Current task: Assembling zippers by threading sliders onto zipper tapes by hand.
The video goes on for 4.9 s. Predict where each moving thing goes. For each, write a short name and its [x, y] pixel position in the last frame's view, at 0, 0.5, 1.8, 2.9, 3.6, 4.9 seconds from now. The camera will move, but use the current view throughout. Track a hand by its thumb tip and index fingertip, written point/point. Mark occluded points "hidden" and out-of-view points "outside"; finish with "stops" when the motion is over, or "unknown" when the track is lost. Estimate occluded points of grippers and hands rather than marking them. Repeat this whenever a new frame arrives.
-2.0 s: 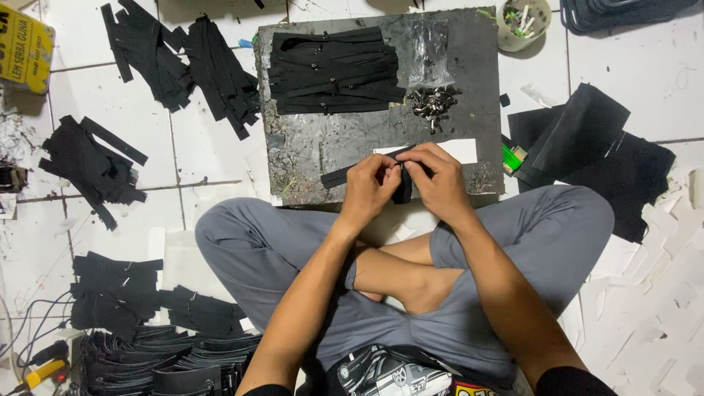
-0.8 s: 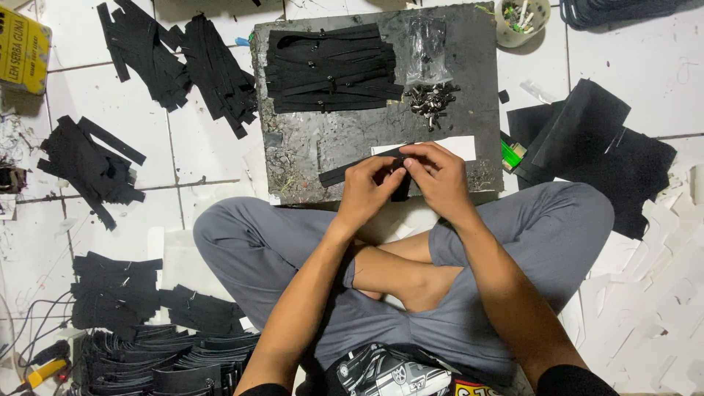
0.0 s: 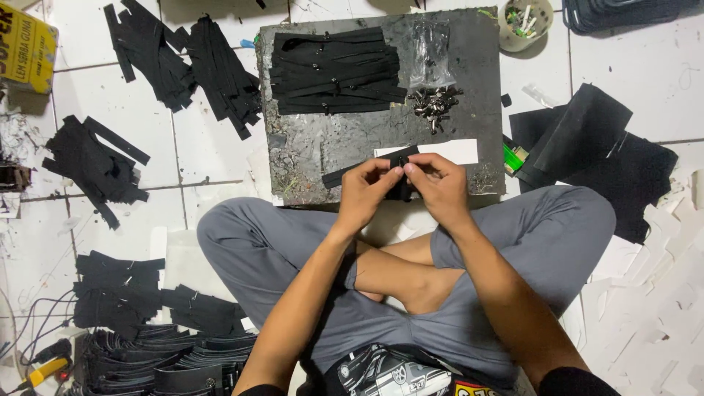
small metal zipper slider: [401, 162] [400, 169] [400, 167] [401, 168] [399, 166] [396, 177]
left hand: [400, 173]/[399, 171] [399, 176]/[400, 176] [397, 175]/[399, 174] [400, 176]/[401, 176] [399, 173]/[400, 172] [371, 161]/[374, 159]
right hand: [409, 168]/[408, 163] [403, 170]/[403, 163] [398, 175]/[400, 163] [404, 173]/[405, 166] [404, 166]/[403, 163] [401, 182]/[396, 157]

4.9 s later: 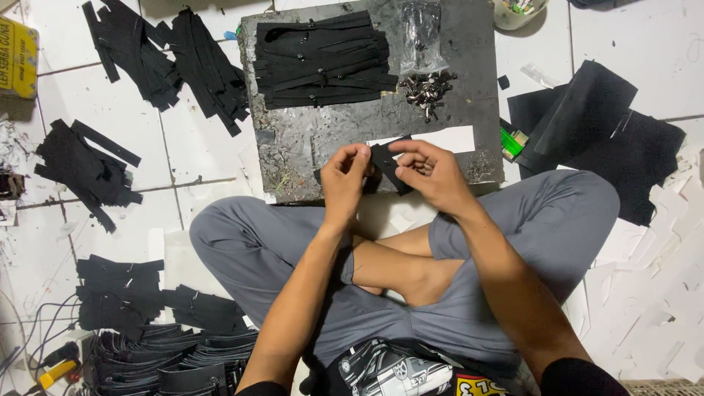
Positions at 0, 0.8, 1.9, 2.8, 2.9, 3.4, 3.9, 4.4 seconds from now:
black zipper tape: [388, 167] [379, 159] [330, 91] stops
black zipper tape: [371, 157] [371, 157] [367, 164] [396, 170] [402, 178] [409, 180] [401, 181] [402, 175]
small metal zipper slider: [394, 168] [379, 157] [324, 91] stops
left hand: [366, 152]/[370, 150] [342, 144]/[346, 141] [321, 135]/[322, 127] [396, 157]/[404, 159] [406, 167]/[412, 170] [398, 161]/[400, 161] [390, 161]/[394, 164] [394, 161]/[393, 160]
right hand: [398, 174]/[392, 147] [400, 169]/[395, 144] [392, 158]/[387, 149] [404, 183]/[407, 168] [412, 163]/[412, 152] [409, 165]/[410, 160] [402, 163]/[400, 163] [424, 137]/[423, 132]

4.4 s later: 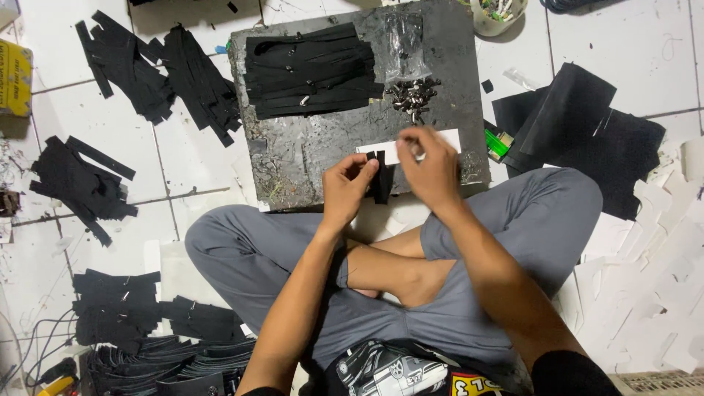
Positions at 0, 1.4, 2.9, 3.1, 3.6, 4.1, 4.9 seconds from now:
small metal zipper slider: hidden [398, 147] [391, 159] stops
right hand: [402, 140]/[400, 135] [404, 145]/[397, 136] [394, 160]/[394, 148] [395, 161]/[394, 149] [395, 164]/[394, 153] [396, 163]/[395, 153] [394, 165]/[392, 159]

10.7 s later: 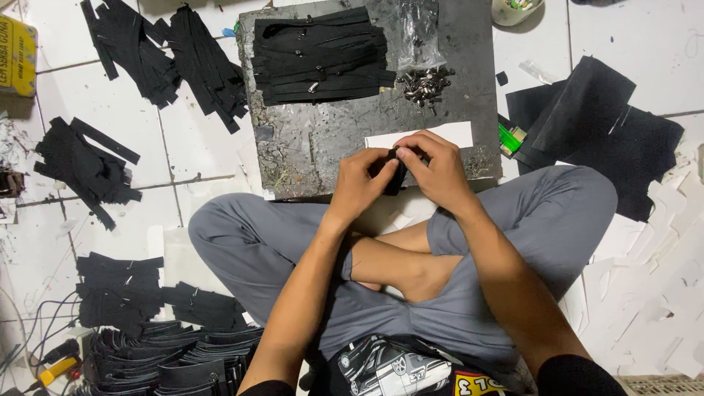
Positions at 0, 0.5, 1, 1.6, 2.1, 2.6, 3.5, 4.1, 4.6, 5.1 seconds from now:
small metal zipper slider: [395, 150] [396, 149] [394, 150] [395, 151] [394, 159] [392, 166] stops
left hand: [395, 162]/[392, 158] [393, 159]/[394, 160] [390, 157]/[394, 157] [392, 159]/[396, 157] [385, 165]/[387, 163] [386, 169]/[383, 175] [387, 172]/[387, 168] [390, 171]/[390, 167] [390, 172]/[389, 168] [396, 177]/[394, 171]
right hand: [400, 151]/[397, 147] [400, 152]/[394, 145] [400, 150]/[396, 149] [400, 150]/[397, 149] [402, 157]/[396, 156] [399, 164]/[393, 162] [397, 165]/[392, 164] [400, 165]/[394, 164] [399, 166]/[393, 165] [399, 164]/[392, 158]

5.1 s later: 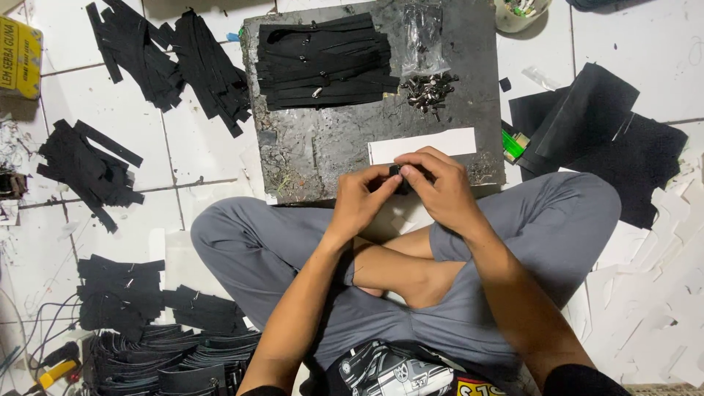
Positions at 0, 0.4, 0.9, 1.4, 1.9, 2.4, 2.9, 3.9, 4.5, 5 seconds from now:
black zipper tape: [400, 181] [398, 178] [398, 180] [400, 182] [398, 181] [397, 180] [400, 179] [381, 170] [381, 174] [375, 163]
small metal zipper slider: [397, 169] [396, 163] [398, 167] [396, 167] [397, 167] [396, 163] [398, 165] [385, 173] [386, 173] [376, 161]
left hand: [399, 181]/[398, 176] [394, 173]/[394, 171] [397, 176]/[398, 172] [396, 176]/[399, 173] [395, 172]/[395, 173] [394, 171]/[393, 168] [396, 174]/[397, 172] [358, 152]/[361, 151] [376, 157]/[374, 158] [345, 147]/[347, 151]
right hand: [403, 169]/[395, 163] [405, 167]/[403, 165] [398, 168]/[397, 158] [399, 167]/[397, 161] [396, 168]/[396, 160] [393, 169]/[395, 160] [400, 166]/[401, 164] [395, 184]/[391, 158] [392, 174]/[389, 171] [400, 174]/[396, 154]

